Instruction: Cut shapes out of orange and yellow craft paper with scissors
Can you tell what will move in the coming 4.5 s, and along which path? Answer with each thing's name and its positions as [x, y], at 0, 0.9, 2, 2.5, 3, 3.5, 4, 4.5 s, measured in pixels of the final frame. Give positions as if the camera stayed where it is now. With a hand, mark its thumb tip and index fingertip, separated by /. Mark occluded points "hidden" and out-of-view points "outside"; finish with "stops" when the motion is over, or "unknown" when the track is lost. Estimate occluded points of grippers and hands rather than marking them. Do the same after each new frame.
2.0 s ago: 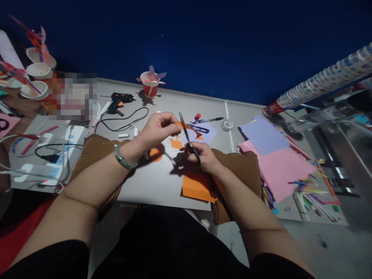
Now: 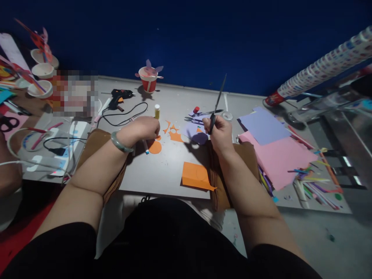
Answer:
black-handled scissors: [214, 112] [204, 118] [200, 118] [204, 114] [229, 104] [237, 105] [237, 102] [218, 112]
creased orange paper sheet: [196, 176] [196, 176] [196, 176] [196, 176] [196, 176] [196, 176] [203, 147] [196, 123]
jagged orange paper offcut: [176, 136] [181, 137] [173, 129] [173, 124] stops
left hand: [154, 137]/[154, 139] [175, 146]/[177, 134] [174, 156]/[183, 144] [167, 118]/[170, 118] [176, 139]/[180, 134] [188, 164]/[192, 150] [191, 149]/[188, 149] [191, 131]/[186, 133]
right hand: [202, 116]/[210, 128] [199, 127]/[209, 128] [198, 126]/[207, 129] [202, 123]/[211, 126] [219, 107]/[221, 117] [227, 103]/[224, 116] [226, 104]/[221, 116] [197, 125]/[205, 125]

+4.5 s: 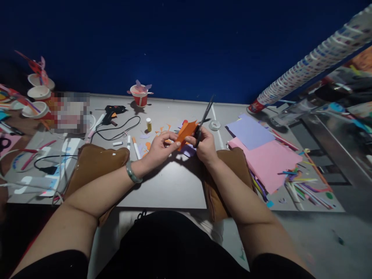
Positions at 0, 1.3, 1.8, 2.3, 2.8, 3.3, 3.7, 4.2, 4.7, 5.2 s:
black-handled scissors: [201, 124] [176, 153] stops
creased orange paper sheet: [186, 133] [165, 112] [182, 135] [182, 136] [186, 130] [183, 131] [182, 132] stops
left hand: [181, 142]/[176, 143] [163, 120]/[160, 122] [175, 139]/[167, 144] [180, 148]/[174, 136] [179, 138]/[175, 139] [179, 136]/[169, 139] [178, 134]/[165, 134] [178, 134]/[172, 134] [178, 132]/[170, 136] [178, 132]/[169, 136]
right hand: [185, 135]/[193, 135] [180, 156]/[181, 152] [189, 138]/[194, 125] [186, 137]/[189, 138] [187, 138]/[190, 134] [188, 134]/[189, 137] [187, 135]/[195, 141] [188, 134]/[200, 140] stops

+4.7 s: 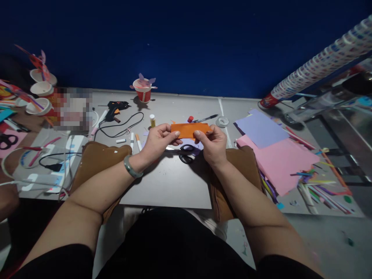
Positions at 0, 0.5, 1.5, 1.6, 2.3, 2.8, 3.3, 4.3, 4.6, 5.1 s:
right hand: [195, 131]/[208, 137] [195, 132]/[209, 137] [199, 129]/[198, 134] [200, 128]/[198, 133] [202, 127]/[201, 136] stops

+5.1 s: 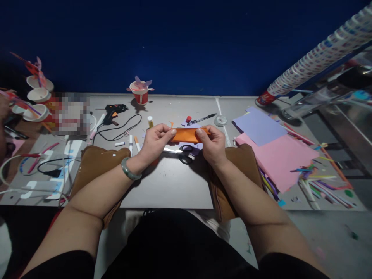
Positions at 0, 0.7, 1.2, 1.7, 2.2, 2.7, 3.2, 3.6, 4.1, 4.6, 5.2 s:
creased orange paper sheet: [186, 135] [186, 143] [188, 130] [187, 130] [187, 130] [189, 132] [184, 138] [184, 140] [183, 135] [185, 141] [184, 140]
left hand: [179, 129]/[171, 134] [178, 148]/[175, 149] [184, 140]/[177, 141] [182, 139]/[174, 142] [183, 139]/[174, 142] [185, 140]/[176, 143] [189, 153]/[184, 156] [189, 156]/[183, 159] [188, 151]/[182, 157] [184, 155]/[182, 157] [184, 156]/[180, 157]
right hand: [197, 129]/[198, 137] [189, 134]/[193, 138] [181, 140]/[181, 139] [182, 138]/[187, 145] [179, 143]/[183, 149] [184, 137]/[185, 139] [181, 144]/[189, 148] [186, 135]/[197, 143] [208, 118]/[200, 130] [184, 152]/[180, 148] [190, 143]/[192, 142]

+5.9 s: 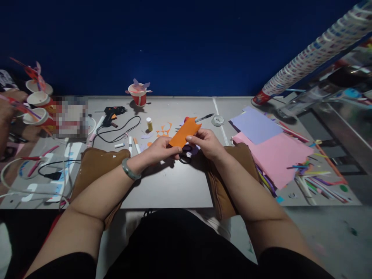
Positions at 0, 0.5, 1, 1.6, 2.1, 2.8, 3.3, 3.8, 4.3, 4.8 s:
creased orange paper sheet: [185, 133] [187, 129] [184, 131] [193, 140] [187, 140] [184, 131] [181, 134] [183, 129] [180, 125] [182, 122]
left hand: [184, 150]/[180, 153] [185, 147]/[182, 141] [182, 144]/[180, 146] [176, 137]/[179, 135] [183, 144]/[176, 142] [184, 142]/[176, 144] [181, 139]/[174, 142] [181, 138]/[173, 141] [178, 134]/[172, 138] [177, 135]/[171, 135]
right hand: [185, 137]/[188, 140] [188, 132]/[192, 137] [186, 134]/[189, 138] [197, 130]/[197, 131] [194, 126]/[187, 134] [185, 135]/[190, 140] [182, 137]/[187, 142] [184, 135]/[188, 140] [180, 141]/[185, 145] [181, 139]/[187, 143]

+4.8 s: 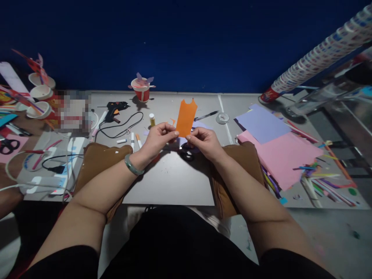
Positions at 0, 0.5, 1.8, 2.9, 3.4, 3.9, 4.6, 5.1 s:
black-handled scissors: [185, 151] [185, 151] [185, 151] [188, 147] [211, 121] [204, 126] [198, 134] [198, 141]
creased orange paper sheet: [186, 119] [186, 119] [176, 130] [172, 128] [180, 141] [181, 144] [169, 134] [170, 138]
left hand: [181, 132]/[174, 132] [180, 133]/[175, 133] [178, 129]/[174, 134] [173, 129]/[169, 132] [183, 139]/[180, 139] [188, 140]/[180, 143] [174, 127]/[167, 130] [175, 131]/[169, 133]
right hand: [185, 136]/[190, 141] [185, 136]/[191, 141] [179, 145]/[186, 149] [197, 148]/[196, 146] [194, 128]/[202, 127] [185, 138]/[196, 134] [191, 146]/[200, 142] [188, 151]/[201, 145]

